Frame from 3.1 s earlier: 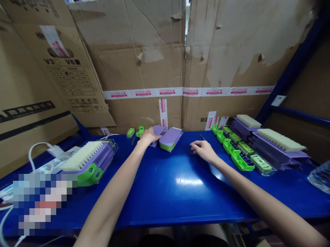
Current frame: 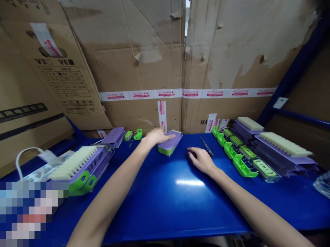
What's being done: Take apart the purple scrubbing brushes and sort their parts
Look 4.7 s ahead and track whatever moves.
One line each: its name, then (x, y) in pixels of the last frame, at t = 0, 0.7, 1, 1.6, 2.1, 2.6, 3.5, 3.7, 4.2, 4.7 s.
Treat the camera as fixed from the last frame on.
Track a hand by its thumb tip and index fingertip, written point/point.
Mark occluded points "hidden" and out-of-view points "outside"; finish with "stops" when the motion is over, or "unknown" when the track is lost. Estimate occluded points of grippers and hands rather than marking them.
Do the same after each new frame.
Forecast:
purple scrubbing brush: (170, 143) (171, 145) (170, 145) (166, 143) (167, 143) (166, 142) (161, 134) (160, 134) (163, 140) (162, 141)
small black screwdriver: (207, 148) (207, 148) (207, 148) (207, 148) (206, 145) (202, 140) (198, 141) (198, 141) (197, 142) (191, 143)
clear plastic cover: (177, 133) (182, 147) (181, 147) (186, 147) (189, 150) stops
small white roller: hidden (182, 146) (180, 145) (177, 142) (179, 143) (178, 141) (169, 129) (170, 129) (175, 139) (176, 141)
green U-shaped end cap: (165, 151) hidden hidden hidden hidden hidden hidden hidden hidden (149, 139)
left hand: (175, 136)/(163, 130) (174, 152)/(173, 139) (171, 154)/(171, 140) (168, 150)/(166, 137) (168, 149)/(168, 139) (167, 149)/(167, 137) (163, 131)/(159, 128) (165, 135)/(159, 127) (165, 143)/(165, 135) (165, 146)/(169, 135)
right hand: (190, 152)/(186, 150) (180, 153)/(181, 135) (180, 154)/(178, 135) (183, 153)/(188, 136) (204, 146)/(205, 141) (202, 142)/(201, 137) (200, 142)/(197, 136) (199, 142)/(197, 136) (198, 142)/(195, 137) (193, 144)/(189, 139)

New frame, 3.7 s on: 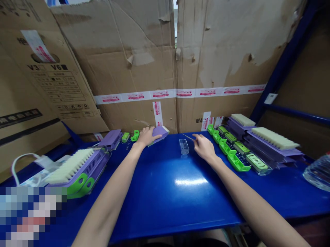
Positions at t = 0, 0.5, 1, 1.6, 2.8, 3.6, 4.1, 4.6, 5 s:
purple scrubbing brush: (157, 134) (160, 140) (158, 142) (158, 143) (158, 143) (158, 145) (154, 144) stops
small black screwdriver: (192, 139) (191, 140) (185, 141) (183, 141) (180, 143) (177, 146) (193, 139) (193, 143) hidden
small white roller: (166, 129) (171, 139) (172, 141) (172, 143) (173, 144) (173, 145) (178, 147) (184, 148) (184, 149)
left hand: (161, 135)/(155, 128) (161, 144)/(161, 135) (161, 146)/(165, 135) (172, 140)/(171, 135) (173, 140)/(173, 137) (173, 141)/(174, 137) (174, 137)/(172, 134) (187, 140)/(183, 140) (185, 140)/(183, 141)
right hand: (195, 140)/(192, 135) (194, 141)/(191, 135) (188, 142)/(184, 137) (185, 141)/(181, 136) (182, 146)/(178, 139) (179, 151)/(174, 146) (195, 141)/(192, 135) (195, 143)/(193, 138) (183, 156)/(184, 135)

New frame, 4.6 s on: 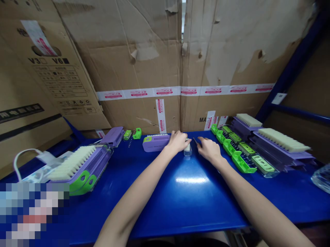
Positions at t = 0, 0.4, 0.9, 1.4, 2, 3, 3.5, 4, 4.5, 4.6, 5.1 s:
purple scrubbing brush: (157, 143) (157, 143) (157, 143) (156, 142) (167, 136) (170, 134) (171, 133) (173, 137) (174, 138) stops
small black screwdriver: (196, 143) hidden hidden hidden hidden (196, 153) (196, 153) (196, 153) (196, 153) (196, 153) hidden
clear plastic cover: (188, 150) (188, 149) (189, 148) (187, 148) (184, 149) (175, 157) stops
small white roller: (187, 148) (187, 148) (187, 148) (186, 146) (184, 148) (174, 156) stops
green U-shaped end cap: (148, 139) (148, 139) (148, 139) (148, 139) hidden (160, 132) (162, 134) (164, 139) (166, 141) stops
left hand: (191, 139)/(186, 139) (189, 139)/(187, 140) (189, 141)/(187, 141) (178, 140)/(174, 136) (167, 138)/(164, 132) (165, 142)/(166, 136) (162, 139)/(161, 132) (162, 143)/(164, 136) (165, 145)/(165, 137) (166, 145)/(164, 136) (170, 145)/(171, 131)
right hand: (199, 142)/(197, 137) (186, 155)/(187, 134) (185, 154)/(187, 133) (185, 154)/(187, 133) (183, 156)/(184, 135) (176, 158)/(174, 143) (182, 147)/(180, 136) (178, 142)/(180, 128) (178, 145)/(179, 127) (180, 145)/(179, 127) (182, 141)/(179, 126)

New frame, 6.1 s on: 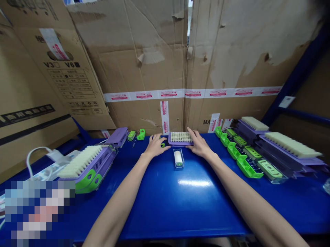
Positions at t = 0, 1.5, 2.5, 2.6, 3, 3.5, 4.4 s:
green slotted plate: hidden (185, 137) (181, 136) (179, 137) (175, 147) (178, 154) (179, 155)
metal coil spring: hidden (164, 136) (163, 138) (162, 138) (152, 138) (151, 142) (165, 144)
left hand: (169, 146)/(167, 141) (163, 130)/(162, 131) (167, 134)/(166, 136) (165, 133)/(164, 137) (150, 129)/(147, 136) (153, 133)/(150, 136) (167, 142)/(161, 134)
right hand: (187, 146)/(187, 127) (181, 140)/(182, 127) (177, 142)/(181, 127) (175, 145)/(180, 127) (173, 156)/(172, 140) (177, 163)/(176, 151) (180, 167)/(173, 147)

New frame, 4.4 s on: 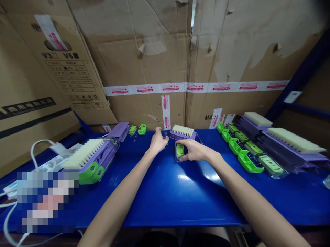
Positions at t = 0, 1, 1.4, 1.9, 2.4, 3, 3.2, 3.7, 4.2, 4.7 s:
clear plastic cover: (180, 154) (157, 158) (147, 159) hidden hidden hidden hidden hidden (127, 139) (128, 140)
green slotted plate: (180, 150) (157, 152) (148, 154) hidden hidden (130, 135) stops
metal coil spring: (167, 138) (170, 144) stops
left hand: (168, 137)/(162, 129) (185, 160)/(182, 153) (147, 158)/(145, 155) (130, 145)/(129, 148) (129, 140)/(130, 142) (128, 142)/(129, 140) (127, 142)/(129, 141) (128, 141)/(129, 140) (139, 138)/(139, 135) (166, 158)/(165, 156)
right hand: (181, 161)/(174, 142) (186, 134)/(184, 136) (186, 135)/(184, 136) (186, 136)/(184, 138) (184, 137)/(184, 139) (181, 141)/(181, 141) (181, 141)/(181, 141) (180, 142)/(180, 142) (177, 150)/(172, 142) (180, 147)/(174, 142)

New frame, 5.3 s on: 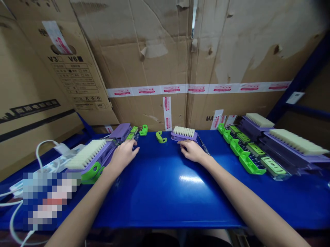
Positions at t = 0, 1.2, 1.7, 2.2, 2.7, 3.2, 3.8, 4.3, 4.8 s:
left hand: (138, 147)/(136, 146) (139, 138)/(136, 135) (140, 139)/(137, 133) (137, 139)/(138, 133) (139, 138)/(139, 135) (138, 136)/(138, 134) (138, 137)/(135, 135) (140, 136)/(137, 132) (162, 143)/(164, 140)

